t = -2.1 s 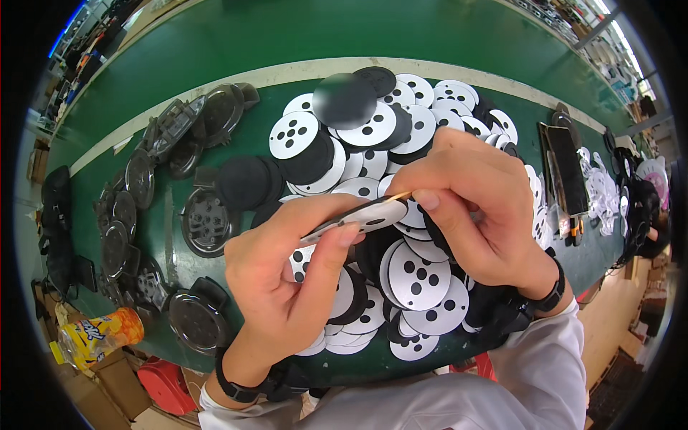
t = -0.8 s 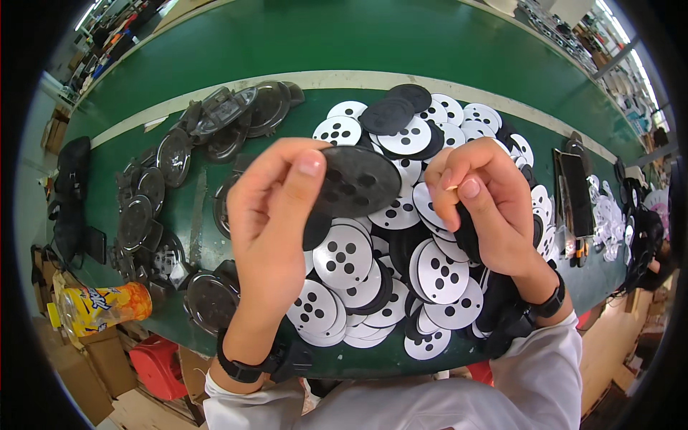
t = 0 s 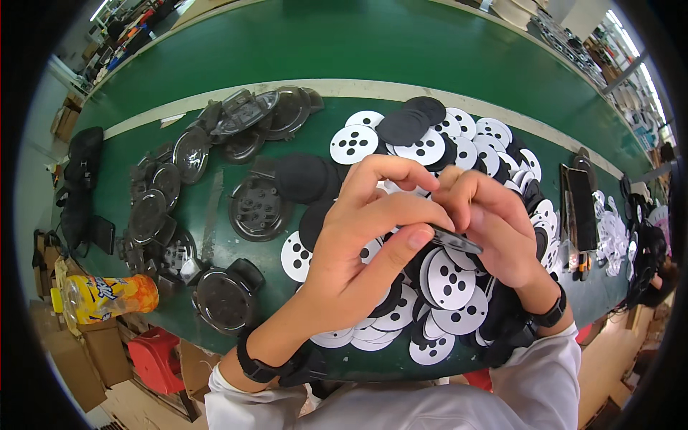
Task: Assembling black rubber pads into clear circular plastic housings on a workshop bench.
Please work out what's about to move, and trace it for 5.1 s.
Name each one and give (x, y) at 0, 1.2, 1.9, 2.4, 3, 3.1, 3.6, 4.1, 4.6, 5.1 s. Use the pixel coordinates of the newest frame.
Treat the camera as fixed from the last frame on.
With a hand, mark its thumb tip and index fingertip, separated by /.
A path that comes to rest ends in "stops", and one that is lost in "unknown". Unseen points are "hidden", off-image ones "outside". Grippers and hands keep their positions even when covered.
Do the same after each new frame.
black rubber pad: (451, 238) (437, 210) (421, 260) (433, 251) (517, 275) (509, 268) (491, 208) (478, 211) (473, 214) (464, 227)
smoky clear plastic housing: (259, 205) (237, 145) (328, 273) (330, 263) (461, 196) (458, 197) (440, 209) (427, 207) (437, 215) (438, 214)
left hand: (427, 234)/(438, 224) (229, 174)/(214, 162) (308, 184)/(367, 217) (336, 178)/(373, 198) (434, 275)/(458, 227) (450, 282)/(454, 224) (444, 281)/(431, 212) (449, 283)/(436, 222) (446, 282)/(438, 237) (449, 300)/(442, 218)
right hand: (469, 218)/(449, 217) (461, 210)/(422, 192) (436, 333)/(415, 255) (470, 307)/(430, 246) (583, 281)/(478, 263) (579, 259)/(478, 247) (521, 244)/(488, 187) (506, 277)/(476, 209) (484, 279)/(474, 206) (452, 284)/(473, 203)

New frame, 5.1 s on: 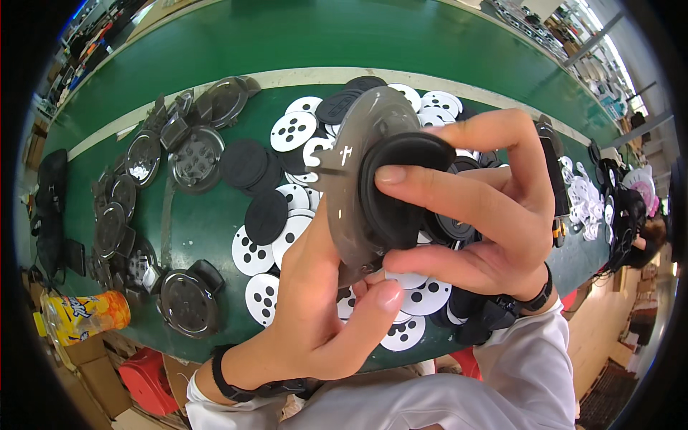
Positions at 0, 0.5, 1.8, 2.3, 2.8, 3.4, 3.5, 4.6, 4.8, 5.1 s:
black rubber pad: (400, 193) (395, 214) outside stops
smoky clear plastic housing: (368, 183) (388, 200) outside stops
black rubber pad: hidden hidden (348, 202) (367, 232) (385, 222) (364, 231) (363, 232) (357, 213) (225, 149) (267, 156)
white backing paper with holes: hidden hidden (350, 207) (368, 235) (385, 227) (367, 236) (366, 237) (357, 253) (384, 218) (384, 141)
wooden toothpick: hidden (483, 157) hidden (419, 201) (416, 202) (411, 204) (412, 205) hidden hidden (434, 147)
left hand: (394, 277)/(376, 188) (371, 251)/(370, 196) (331, 199)/(351, 180) (380, 250)/(376, 218) (387, 241)/(392, 204) (371, 241)/(367, 212) (370, 241)/(365, 212) (316, 196)/(352, 198) (178, 142)/(212, 129) (224, 156)/(265, 143)
right hand: (393, 258)/(401, 163) (441, 190)/(451, 174) (394, 299)/(380, 254) (435, 196)/(431, 184) (462, 178)/(446, 171) (425, 201)/(419, 190) (426, 201)/(418, 191) (412, 261)/(393, 234) (411, 208)/(404, 186) (430, 151)/(417, 154)

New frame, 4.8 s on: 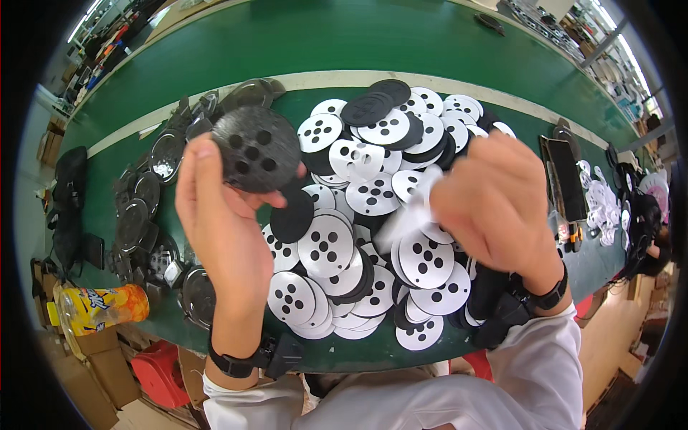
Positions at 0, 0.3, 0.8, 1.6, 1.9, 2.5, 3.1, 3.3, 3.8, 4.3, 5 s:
black rubber pad: (255, 149) (298, 157) (389, 210) (392, 217) (401, 172) (423, 183) (425, 214) (431, 210) (473, 195) (444, 193) (432, 188)
white backing paper with holes: (409, 218) (410, 146) stops
smoky clear plastic housing: (221, 157) (221, 157) (221, 157) (221, 157) (221, 157) (189, 128) (319, 198) (319, 190) (332, 178) (337, 175) (365, 184)
wooden toothpick: hidden (457, 151) hidden hidden hidden (468, 157) (486, 159) (493, 160) (512, 163) (476, 151) (471, 164)
left hand: (209, 142)/(242, 130) (257, 156)/(296, 144) (387, 228)/(397, 218) (401, 257)/(415, 257) (247, 134)/(224, 97) (193, 123)/(190, 97) (231, 163)/(336, 114) (219, 156)/(332, 104) (354, 217)/(340, 117) (299, 182)/(340, 134) (363, 226)/(358, 149)
right hand: (434, 209)/(429, 188) (453, 155)/(440, 157) (417, 262)/(410, 203) (410, 276)/(406, 228) (421, 239)/(411, 184) (450, 209)/(417, 150) (444, 287)/(406, 195) (458, 286)/(412, 188) (548, 223)/(444, 148) (504, 168)/(407, 150) (476, 192)/(405, 169)

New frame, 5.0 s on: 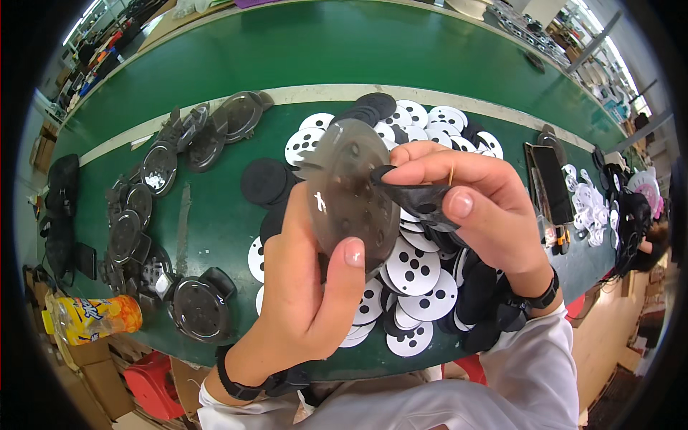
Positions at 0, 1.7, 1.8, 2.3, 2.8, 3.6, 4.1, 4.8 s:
black rubber pad: (417, 199) (378, 240) (370, 237) (421, 6) stops
smoky clear plastic housing: (351, 197) (368, 230) (365, 226) (421, 6) stops
black rubber pad: hidden hidden hidden hidden hidden (350, 201) (380, 229) (358, 224)
white backing paper with holes: hidden hidden hidden hidden hidden (349, 204) (383, 231) (360, 229)
wooden toothpick: (451, 175) (458, 162) (457, 162) hidden hidden hidden (420, 198) (442, 179)
left hand: (350, 237)/(345, 164) (382, 276)/(382, 206) (381, 266)/(375, 201) (240, 172)/(271, 161) (258, 173)/(279, 179) (323, 206)/(335, 181) (371, 242)/(391, 228) (356, 238)/(358, 214)
right hand: (456, 201)/(390, 182) (419, 227)/(421, 182) (418, 216)/(428, 197) (443, 136)/(446, 121) (456, 200)/(457, 183) (412, 214)/(416, 184) (438, 201)/(427, 194) (451, 185)/(439, 171)

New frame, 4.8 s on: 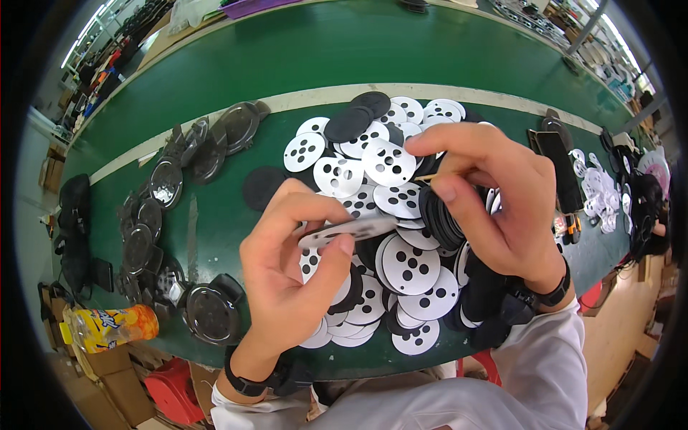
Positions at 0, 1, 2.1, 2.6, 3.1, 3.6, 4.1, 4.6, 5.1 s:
black rubber pad: (347, 228) (367, 235) (376, 242) (347, 226) (320, 211) (278, 178) (302, 194) (312, 205) (382, 256)
white backing paper with holes: (349, 232) (374, 245) (389, 245) (375, 241) (361, 237) (403, 197) (393, 173) (366, 233) (366, 233)
wooden toothpick: (426, 177) (396, 226) (398, 228) (375, 254) hidden hidden hidden hidden (419, 214)
left hand: (347, 241)/(345, 218) (354, 252)/(357, 228) (362, 259)/(366, 240) (368, 259)/(377, 236) (275, 190)/(288, 201) (218, 171)/(239, 174) (255, 174)/(271, 188) (269, 178)/(286, 197) (334, 257)/(353, 227)
right hand: (437, 183)/(421, 170) (413, 219)/(405, 214) (416, 225)/(407, 219) (397, 249)/(387, 228) (408, 265)/(388, 242) (396, 195)/(374, 156) (401, 213)/(388, 125) (417, 153)/(410, 143) (418, 283)/(377, 240)

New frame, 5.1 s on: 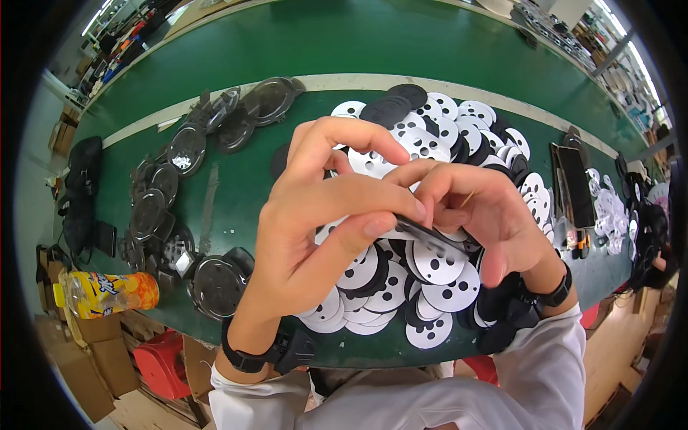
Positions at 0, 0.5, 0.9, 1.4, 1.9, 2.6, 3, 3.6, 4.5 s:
black rubber pad: (430, 235) (424, 244) (421, 234) (476, 306) (498, 223) (481, 178) (451, 167) (442, 165) (416, 209)
smoky clear plastic housing: (220, 285) (220, 285) (220, 285) (306, 222) (397, 215) (405, 158) (411, 169) (414, 169) (412, 202)
wooden toothpick: (468, 199) hidden hidden hidden hidden hidden (519, 190) hidden hidden
left hand: (392, 228)/(401, 205) (375, 269)/(397, 161) (233, 316)/(207, 257) (347, 266)/(257, 139) (380, 236)/(392, 145) (390, 242)/(364, 128) (397, 250)/(378, 153) (403, 246)/(375, 148) (391, 227)/(371, 152)
right hand: (463, 265)/(422, 221) (456, 271)/(414, 220) (454, 274)/(415, 215) (528, 343)/(450, 277) (587, 242)/(451, 195) (511, 236)/(470, 163) (475, 198)/(446, 157) (439, 220)/(444, 154) (440, 206)/(447, 192)

